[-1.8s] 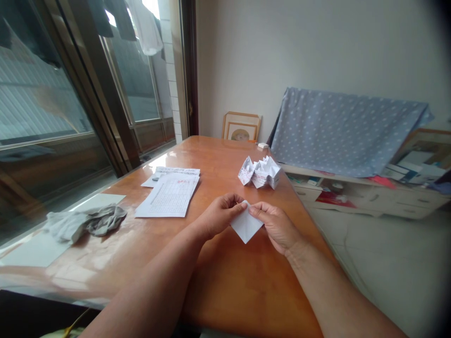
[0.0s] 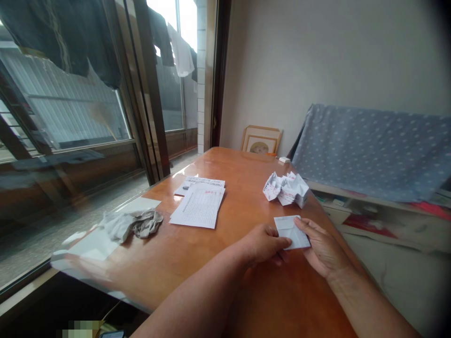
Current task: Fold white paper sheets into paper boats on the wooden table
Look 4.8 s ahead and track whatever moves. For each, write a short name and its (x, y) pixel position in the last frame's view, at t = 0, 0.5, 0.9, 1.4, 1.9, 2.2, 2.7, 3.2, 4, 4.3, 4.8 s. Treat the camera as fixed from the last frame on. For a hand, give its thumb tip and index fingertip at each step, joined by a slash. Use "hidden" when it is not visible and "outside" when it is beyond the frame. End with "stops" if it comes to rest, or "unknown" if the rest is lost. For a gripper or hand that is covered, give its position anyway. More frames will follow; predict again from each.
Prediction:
small folded white paper: (292, 232) (295, 230) (293, 228) (285, 224) (277, 222) (277, 228) (268, 237) (270, 245) (274, 255) stops
left hand: (296, 242)/(289, 250) (291, 246)/(287, 252) (291, 243)/(285, 251) (259, 223)/(262, 222) (257, 213)/(256, 208) (252, 196)/(247, 193) (262, 215)/(261, 210) (264, 250)/(263, 239) (261, 256)/(265, 256) (265, 252)/(266, 259) (260, 250)/(260, 257)
right hand: (297, 220)/(296, 223) (301, 218)/(300, 221) (297, 221)/(295, 220) (291, 223)/(288, 219) (287, 229)/(279, 222) (284, 233)/(275, 225) (280, 242)/(269, 237) (280, 255)/(268, 251) (285, 268)/(273, 260) (287, 263)/(280, 258) (283, 257)/(281, 263)

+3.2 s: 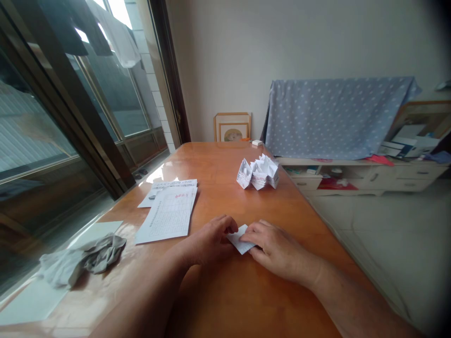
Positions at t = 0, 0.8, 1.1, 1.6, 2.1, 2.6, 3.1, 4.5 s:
small folded white paper: (242, 240) (246, 250) (247, 247) (246, 246) (246, 250) stops
left hand: (236, 247)/(235, 236) (234, 254)/(239, 253) (237, 249)/(240, 256) (233, 248)/(234, 255) (233, 243)/(234, 243) (235, 240)/(233, 239) (231, 243)/(232, 241) (239, 248)/(247, 257)
right hand: (253, 247)/(241, 247) (258, 259)/(246, 255) (260, 254)/(253, 250) (256, 248)/(255, 254) (254, 240)/(254, 238) (253, 238)/(254, 236) (253, 238)/(253, 236) (254, 238)/(257, 239)

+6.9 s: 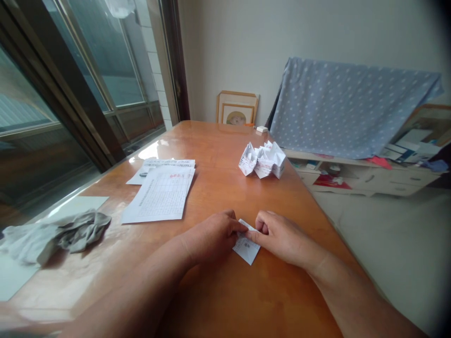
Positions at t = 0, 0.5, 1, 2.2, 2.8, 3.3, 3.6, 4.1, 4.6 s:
small folded white paper: (247, 243) (247, 243) (247, 242) (244, 245) (242, 245) (242, 244) (244, 239) (242, 241) (246, 209)
left hand: (239, 237)/(248, 243) (238, 237)/(249, 242) (241, 236)/(248, 242) (224, 237)/(246, 238) (224, 240)/(245, 232) (225, 238)/(242, 229) (230, 222)/(236, 217) (233, 226)/(235, 226) (233, 205)/(229, 209)
right hand: (250, 233)/(261, 234) (249, 232)/(261, 232) (255, 233)/(270, 231) (239, 238)/(257, 233) (230, 242)/(251, 229) (233, 236)/(251, 231) (252, 226)/(256, 229) (255, 226)/(256, 228) (252, 222)/(248, 213)

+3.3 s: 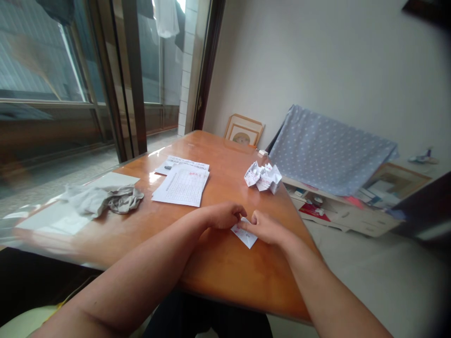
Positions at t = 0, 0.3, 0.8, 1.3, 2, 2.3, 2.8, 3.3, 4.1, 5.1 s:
small folded white paper: (245, 233) (247, 230) (245, 231) (254, 205) (257, 212) (260, 213) (253, 228) (251, 224) stops
left hand: (234, 225)/(247, 222) (239, 215)/(242, 213) (240, 218)/(241, 219) (246, 200)/(242, 203) (251, 213)/(249, 209) (249, 213)/(252, 203) (242, 222)/(244, 225) (241, 224)/(243, 226) (241, 221)/(242, 219) (241, 222)/(242, 221)
right hand: (240, 225)/(251, 226) (253, 221)/(256, 225) (256, 222)/(256, 224) (259, 213)/(254, 210) (256, 218)/(252, 211) (260, 219)/(260, 217) (261, 232)/(257, 231) (261, 231)/(257, 229) (259, 229)/(260, 226) (258, 228)/(250, 222)

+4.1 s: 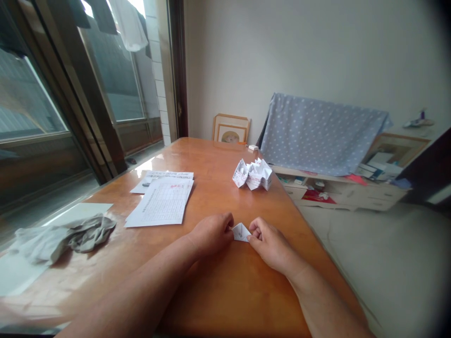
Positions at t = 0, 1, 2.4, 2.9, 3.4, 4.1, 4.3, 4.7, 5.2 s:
left hand: (229, 233)/(230, 230) (229, 233)/(231, 232) (238, 236)/(243, 237) (238, 236)/(242, 237) (236, 235)/(243, 236) (232, 230)/(242, 232) (231, 231)/(241, 233) (229, 231)/(239, 226) (234, 229)/(235, 222)
right hand: (251, 237)/(252, 233) (250, 236)/(240, 230) (248, 237)/(251, 222) (258, 240)/(260, 223) (258, 237)/(261, 235) (239, 236)/(245, 240) (237, 237)/(244, 238) (230, 238)/(240, 238) (227, 238)/(238, 238)

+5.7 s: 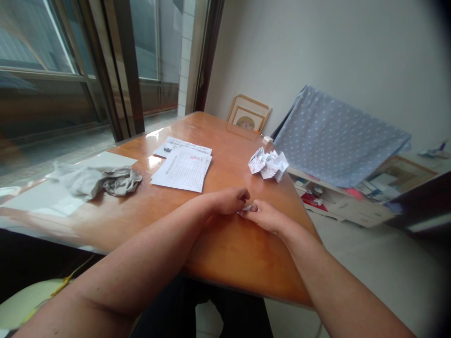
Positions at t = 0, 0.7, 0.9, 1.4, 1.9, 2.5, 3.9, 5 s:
small folded white paper: (245, 210) (246, 209) (248, 214) (258, 216) (254, 221) (276, 258) (279, 319) (286, 300)
left hand: (246, 207)/(249, 201) (245, 205)/(249, 200) (244, 201)/(247, 198) (250, 214)/(246, 210) (245, 224)/(248, 215) (274, 270)/(259, 258) outside (266, 312)/(272, 332)
right hand: (241, 213)/(250, 216) (240, 213)/(247, 215) (246, 208)/(254, 214) (270, 195)/(266, 207) (282, 198)/(276, 205) (288, 262)/(271, 254) (302, 321)/(274, 322) outside/(281, 331)

